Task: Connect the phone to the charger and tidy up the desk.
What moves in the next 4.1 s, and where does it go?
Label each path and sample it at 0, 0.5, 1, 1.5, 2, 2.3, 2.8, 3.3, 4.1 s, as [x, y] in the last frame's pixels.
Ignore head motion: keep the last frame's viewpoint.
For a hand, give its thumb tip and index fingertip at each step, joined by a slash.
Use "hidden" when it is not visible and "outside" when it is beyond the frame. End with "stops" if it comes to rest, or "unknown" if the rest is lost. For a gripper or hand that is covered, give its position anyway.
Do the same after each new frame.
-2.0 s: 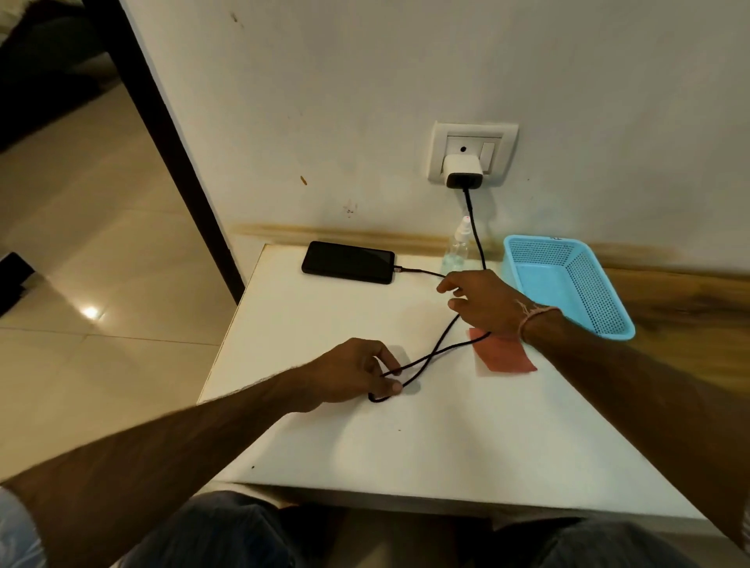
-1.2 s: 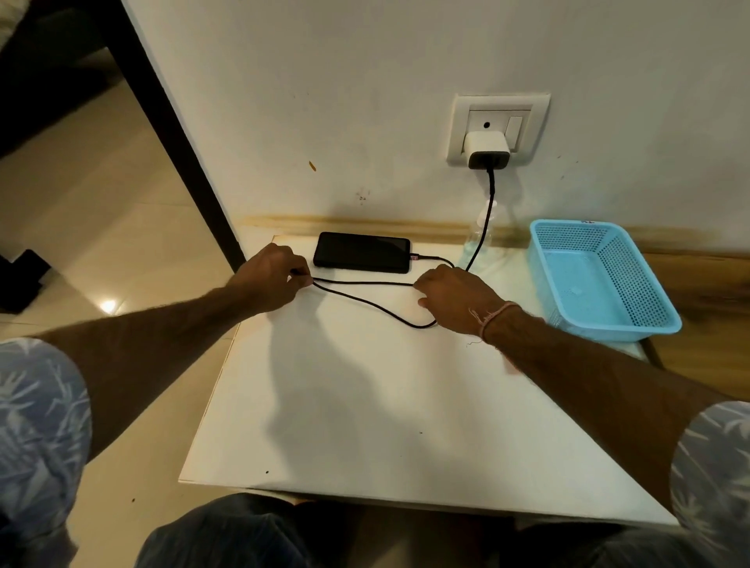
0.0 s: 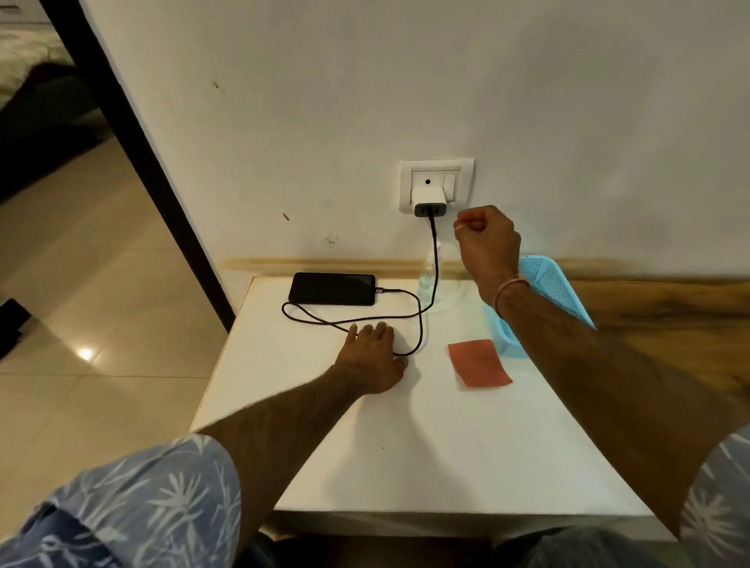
left hand: [404, 357]/[388, 326] [404, 364]/[388, 325] [404, 364]/[388, 325] [405, 365]/[388, 326] [382, 332]/[368, 310] [328, 307]/[317, 283] [328, 311]/[325, 276] stops
right hand: [462, 227]/[459, 213] [449, 209]/[444, 206] [447, 207]/[442, 199] [445, 207]/[446, 197] [428, 232]/[428, 224] [397, 282]/[391, 277] [383, 294]/[385, 285] [378, 290]/[380, 282] [378, 290]/[379, 283]

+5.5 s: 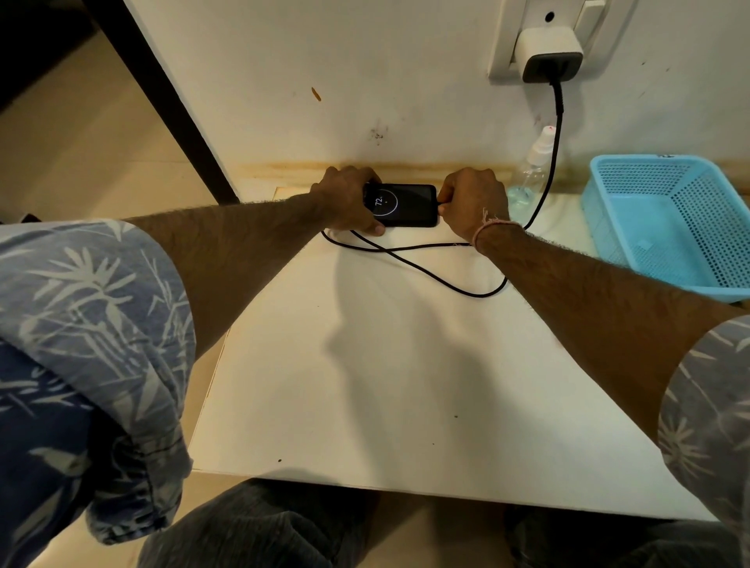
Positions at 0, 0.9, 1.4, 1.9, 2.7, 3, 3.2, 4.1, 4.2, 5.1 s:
black charging cable: [429, 246] [429, 246] [429, 246] [429, 246] [401, 253] [398, 238] [395, 232] [390, 226] [390, 228] [404, 228]
left hand: [381, 232]/[372, 185] [382, 232]/[374, 191] [382, 230]/[374, 199] [366, 234]/[369, 207] [320, 261]/[324, 253] [316, 243]/[320, 238] [315, 239]/[318, 235] [336, 218]/[321, 202] [337, 220]/[320, 201] [346, 231]/[338, 203]
right hand: [442, 207]/[442, 198] [443, 207]/[443, 197] [441, 209]/[443, 197] [433, 243]/[433, 223] [442, 262]/[428, 243] [435, 238]/[446, 234] [427, 233]/[439, 221] [406, 233]/[421, 200] [405, 234]/[419, 200] [439, 224]/[445, 213]

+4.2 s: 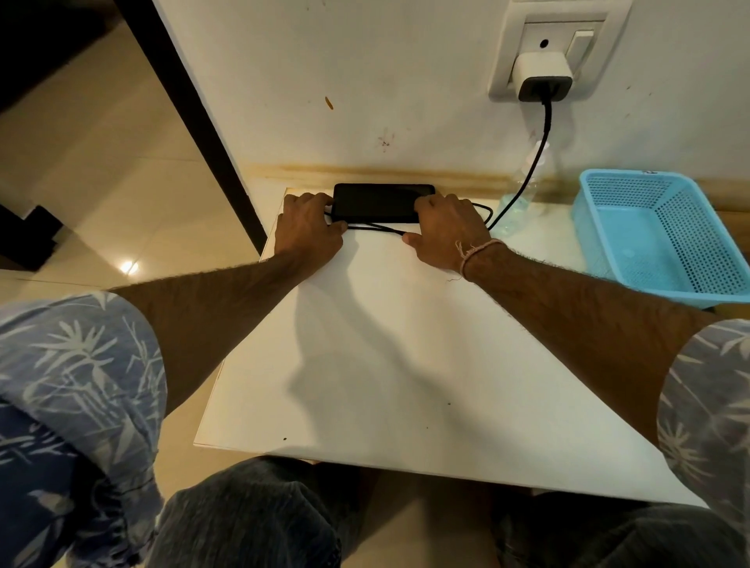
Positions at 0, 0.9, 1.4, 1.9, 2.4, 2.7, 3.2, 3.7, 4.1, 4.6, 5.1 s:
black charging cable: [393, 230] [406, 230] [405, 227] [409, 229] [448, 232] stops
small clear spray bottle: [521, 191] [521, 191] [521, 191] [521, 191] [521, 191] [521, 191] [521, 191] [527, 181] [534, 179] [622, 111] [658, 125]
left hand: [343, 220]/[328, 201] [352, 230]/[345, 205] [354, 227]/[345, 211] [356, 243]/[342, 200] [455, 293]/[437, 251] [497, 310]/[471, 253] [559, 292]/[548, 252] [539, 242]/[523, 194] [536, 226]/[522, 185] [628, 160]/[602, 123] [677, 168]/[649, 136]
right hand: [407, 235]/[421, 204] [439, 227]/[445, 217] [429, 228]/[439, 218] [427, 239]/[439, 217] [506, 266]/[506, 256] [547, 230]/[548, 223] [545, 211]/[548, 194] [536, 204]/[540, 183] [537, 212]/[527, 191] [609, 145]/[622, 116] [644, 166]/[656, 131]

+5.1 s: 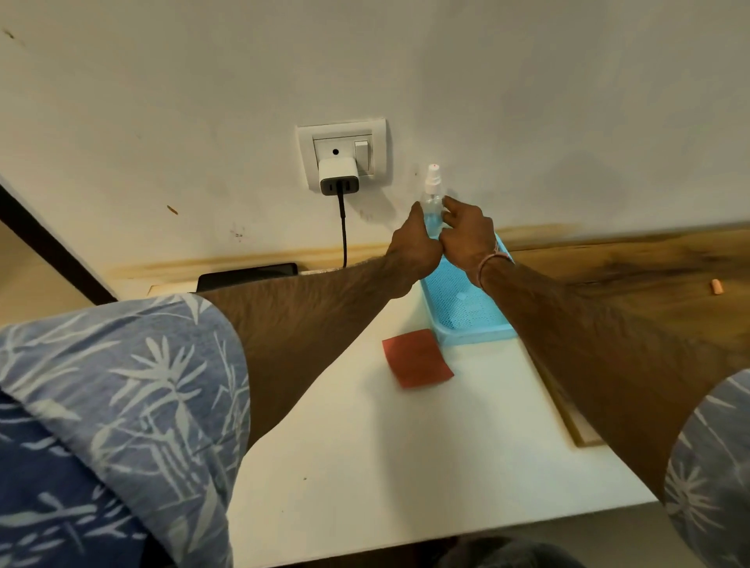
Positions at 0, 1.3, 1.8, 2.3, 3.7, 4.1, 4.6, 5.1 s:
small clear spray bottle: [432, 201] [433, 232] stops
red square cloth: [416, 358] [416, 358] [418, 360] [410, 362] [447, 271] [462, 270] stops
left hand: [452, 232]/[434, 209] [432, 277]/[425, 241] [419, 332]/[391, 311] [387, 350]/[387, 346] [432, 290]/[427, 271] [426, 284]/[433, 268] [421, 273]/[427, 256] [419, 268]/[417, 255]
right hand: [438, 230]/[442, 203] [442, 254]/[443, 225] [457, 270]/[456, 236] [426, 381]/[409, 338] [457, 285]/[443, 263] [514, 260]/[514, 245] [510, 264]/[500, 255] [512, 258]/[506, 252]

